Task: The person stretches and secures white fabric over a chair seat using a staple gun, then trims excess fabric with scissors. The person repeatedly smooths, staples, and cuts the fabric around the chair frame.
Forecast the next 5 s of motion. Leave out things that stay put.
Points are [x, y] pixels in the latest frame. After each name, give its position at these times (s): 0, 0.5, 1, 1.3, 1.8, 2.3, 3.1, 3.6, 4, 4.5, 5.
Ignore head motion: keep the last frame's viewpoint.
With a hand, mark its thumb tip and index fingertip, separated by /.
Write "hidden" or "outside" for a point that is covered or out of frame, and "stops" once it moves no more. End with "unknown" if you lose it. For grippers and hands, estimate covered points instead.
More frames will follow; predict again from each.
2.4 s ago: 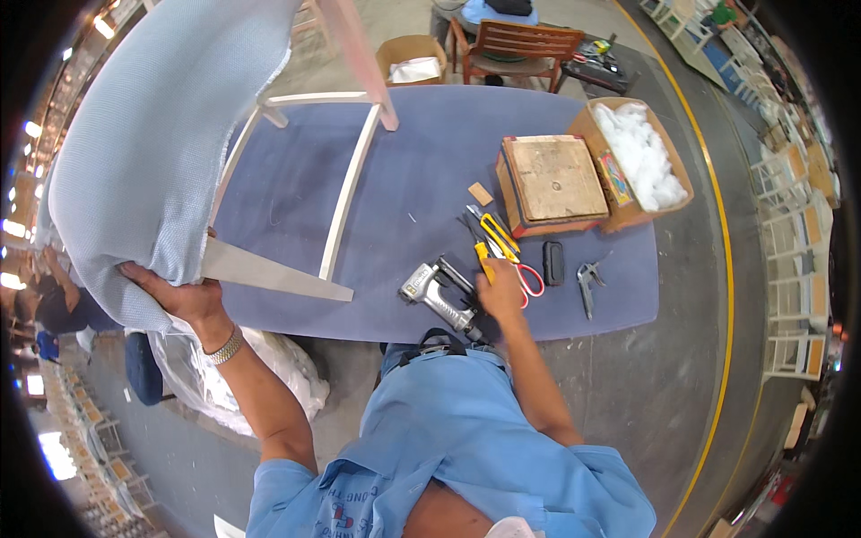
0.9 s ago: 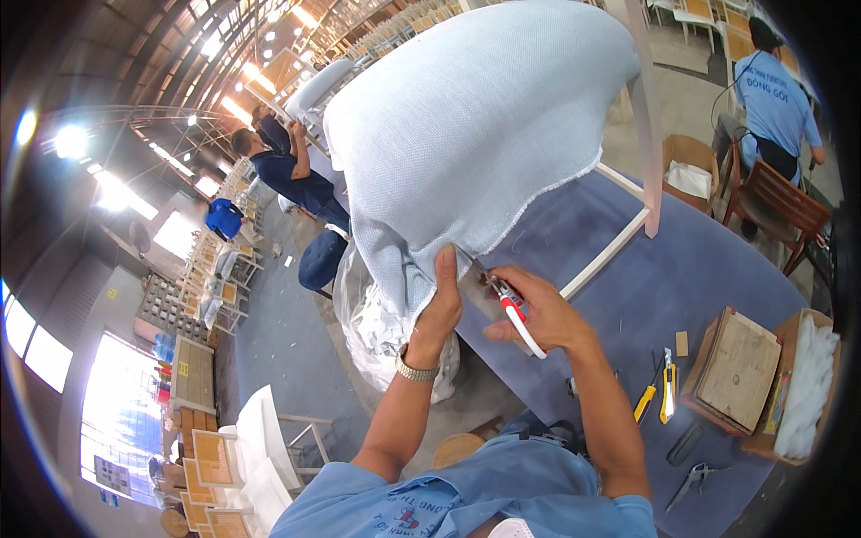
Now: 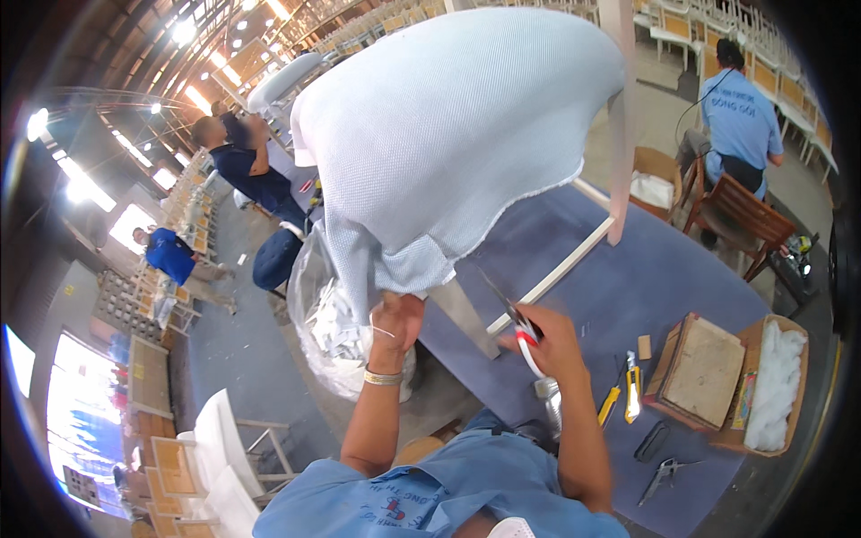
wooden cane-back chair with white fabric seat: [464, 141] [430, 125] [452, 117] [473, 114] [452, 116] [462, 115] [445, 124] [447, 115] stops
red and white handled scissors: [519, 325] [618, 386] [622, 394] stops
silver pneumatic staple gun: [550, 399] [550, 399] [550, 399] [550, 399] [550, 399] [550, 399] [550, 399] [579, 407] [550, 400] [545, 332] [530, 265]
left hand: [395, 286]/[404, 259] [487, 198]/[527, 213] [487, 212]/[531, 209] [530, 208]/[565, 221] [477, 189]/[508, 196] [496, 211]/[535, 220] [461, 207]/[496, 207] [416, 188]/[447, 184] [407, 193]/[438, 191] [403, 206]/[428, 209] [401, 213]/[428, 214]
right hand: [504, 343]/[517, 311] [609, 402]/[628, 386] [590, 291]/[614, 275] [610, 56]/[615, 34] [526, 95]/[573, 87] [548, 43]/[621, 46] [554, 402]/[556, 397] [579, 403]/[575, 409] [545, 404]/[559, 396] [510, 320]/[517, 301] [473, 283]/[471, 259]

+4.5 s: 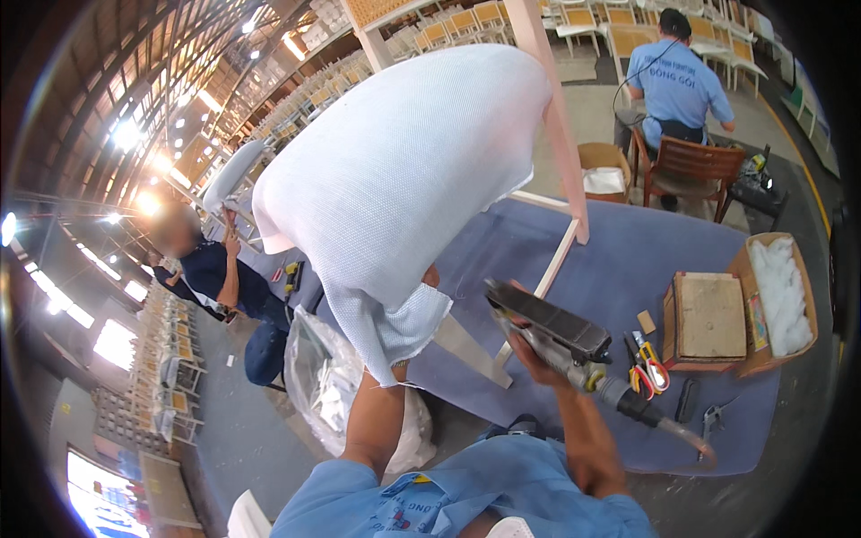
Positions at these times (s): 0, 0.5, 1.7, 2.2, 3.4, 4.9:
wooden cane-back chair with white fabric seat: [410, 168] [410, 166] [400, 177] [408, 197] [383, 191] [360, 174]
silver pneumatic staple gun: [554, 336] [522, 277] [608, 350] [589, 416] [579, 399] [579, 399]
yellow utility knife: [651, 359] [651, 359] [651, 359] [651, 359] [636, 337] [372, 302]
left hand: [385, 264]/[408, 261] [384, 271]/[409, 265] [411, 295]/[444, 283] [454, 325]/[472, 314] [366, 379]/[372, 342] [356, 303]/[363, 291]
right hand: [516, 340]/[516, 321] [472, 316]/[464, 294] [580, 352]/[594, 330] [574, 403]/[572, 396] [638, 306]/[639, 303] [401, 283]/[396, 279]

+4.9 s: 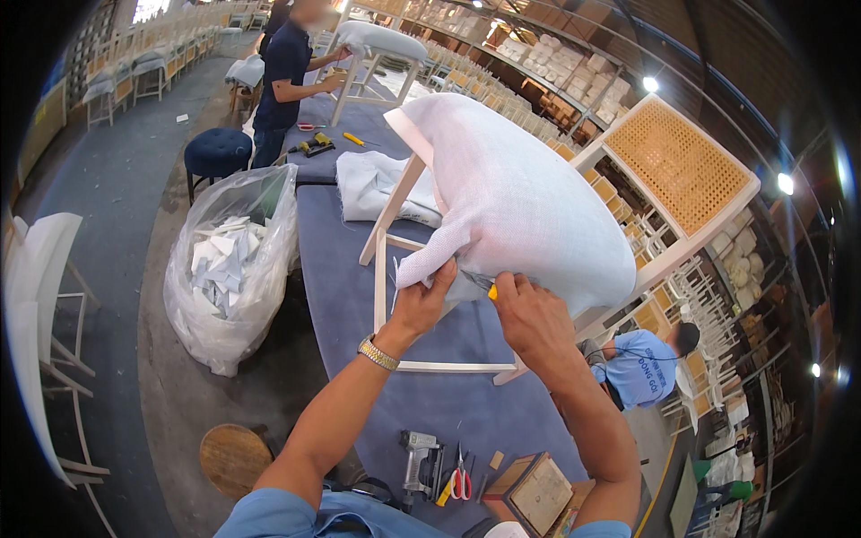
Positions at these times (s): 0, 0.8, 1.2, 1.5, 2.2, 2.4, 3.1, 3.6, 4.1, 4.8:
wooden cane-back chair with white fabric seat: [525, 208] [524, 226] [491, 231] [491, 231] [514, 230] [513, 222] [519, 220] [517, 220] [518, 220] [520, 231]
silver pneumatic staple gun: [421, 461] [421, 461] [421, 461] [421, 461] [421, 461] [421, 461] [419, 453] [433, 441] [431, 323] [423, 295]
yellow utility knife: [490, 288] [506, 412] [456, 481] [477, 452] [471, 449] stops
left hand: [453, 265]/[456, 262] [430, 266]/[427, 253] [359, 336]/[366, 324] [443, 279]/[475, 285] [433, 271]/[418, 283] [429, 267]/[423, 281] [444, 255]/[438, 247] [463, 269]/[468, 256] [458, 278]/[469, 270] [459, 292]/[473, 285]
right hand: [506, 298]/[510, 294] [507, 417]/[517, 408] [458, 474]/[462, 477] [476, 451]/[489, 446] [452, 475]/[462, 470] [451, 476]/[461, 474] [410, 465]/[427, 454] [424, 453]/[440, 447] [450, 375]/[477, 330] [450, 355]/[468, 307]

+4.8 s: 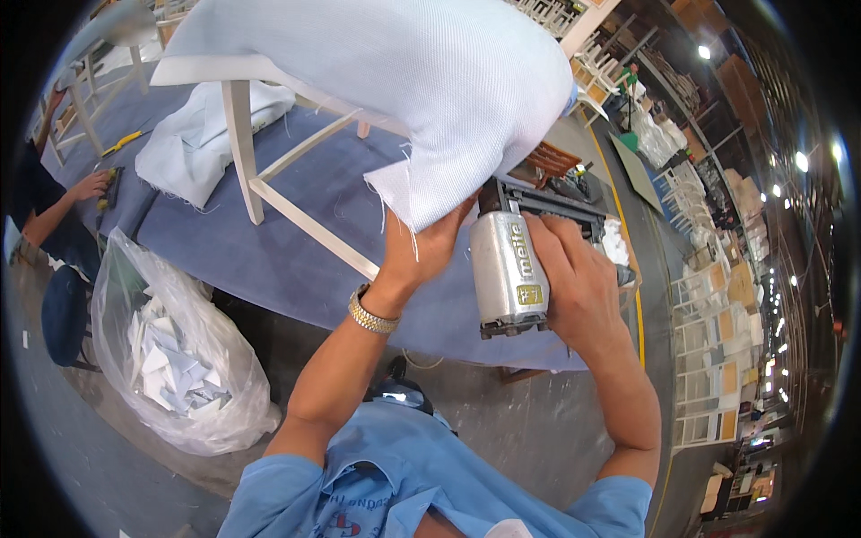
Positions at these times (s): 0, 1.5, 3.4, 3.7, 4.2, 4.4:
red and white handled scissors: hidden [508, 283] [505, 260] [487, 257] [489, 253] [482, 249]
silver pneumatic staple gun: [518, 262] [529, 277] stops
left hand: [474, 195]/[475, 176] [446, 215]/[425, 201] [456, 227]/[434, 216] [456, 227]/[436, 213] [451, 238]/[429, 231] [442, 248]/[424, 248]
right hand: [533, 266]/[529, 219] [508, 291]/[506, 271] [483, 277]/[453, 281] [463, 276]/[435, 272] [471, 269]/[438, 270] [463, 275]/[434, 269]

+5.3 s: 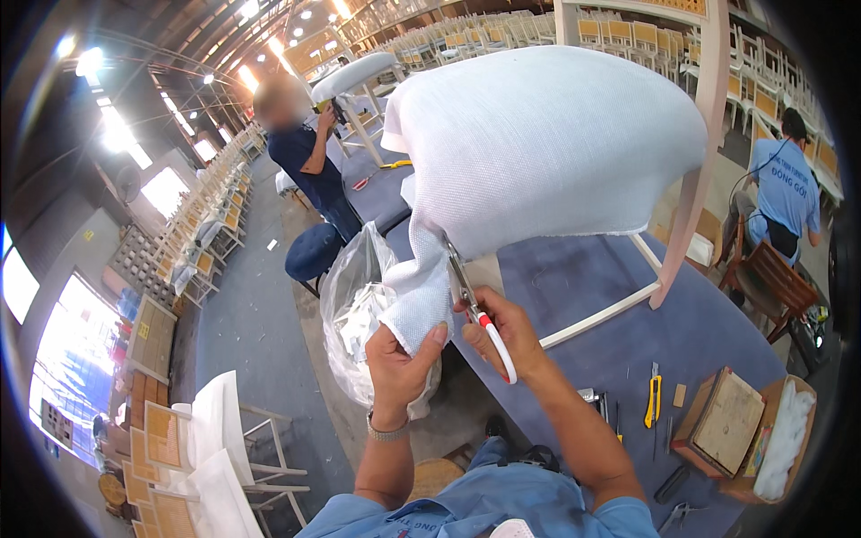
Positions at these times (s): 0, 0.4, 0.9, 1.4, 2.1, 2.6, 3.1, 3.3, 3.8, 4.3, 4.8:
wooden cane-back chair with white fabric seat: [545, 148] [545, 148] [550, 150] [532, 124] [504, 116] [518, 117] [514, 125] [519, 132] [519, 132] [531, 146] [548, 126]
red and white handled scissors: [478, 315] [482, 317] [494, 311] [543, 227] [455, 230] [448, 283] [477, 298] [537, 380] [661, 421] stops
small white fabric offcut: hidden hidden hidden [495, 341] [489, 328] [530, 340] [536, 345] [572, 384] [410, 419] hidden hidden
left hand: [440, 330]/[429, 306] [436, 333]/[432, 312] [444, 332]/[446, 310] [497, 356]/[504, 305] [510, 366]/[518, 314] [572, 380]/[574, 352] [577, 393]/[577, 360] [566, 423]/[570, 393] [416, 415]/[410, 421] [381, 306]/[375, 302] [543, 260]/[513, 249]
right hand: [455, 330]/[462, 312] [466, 335]/[465, 314] [472, 330]/[481, 305] [574, 287]/[563, 207] [492, 295]/[507, 197] [480, 346]/[506, 250] [510, 346]/[515, 271] [556, 405]/[549, 366] [669, 422]/[674, 405] [513, 311]/[557, 300] [568, 252]/[604, 249]

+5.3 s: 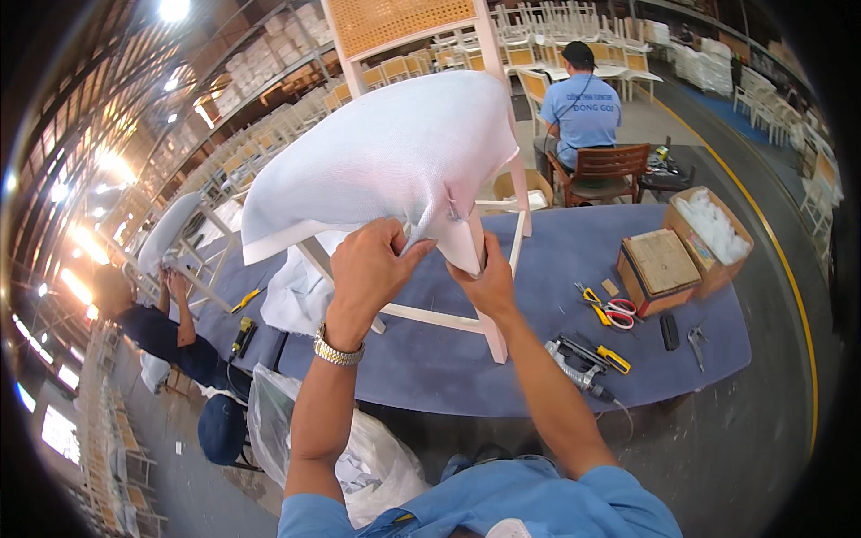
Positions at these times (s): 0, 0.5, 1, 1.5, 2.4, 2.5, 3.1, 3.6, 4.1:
wooden cane-back chair with white fabric seat: [397, 161] [381, 159] [387, 157] [404, 150] [420, 139] [422, 137] [430, 148] stops
left hand: [428, 243]/[392, 259] [437, 263]/[432, 270] [445, 266]/[441, 270] [448, 291]/[442, 294] [452, 184]/[476, 159] [452, 189]/[475, 161] [456, 211]/[478, 160] [450, 218]/[476, 158] [450, 219]/[480, 155]
right hand: [450, 264]/[470, 235] [465, 194]/[433, 162] [463, 205]/[451, 151] [430, 209]/[459, 151] [441, 208]/[476, 184] [442, 209]/[475, 189] [426, 240]/[458, 244] [444, 237]/[452, 248] [439, 243]/[453, 252]

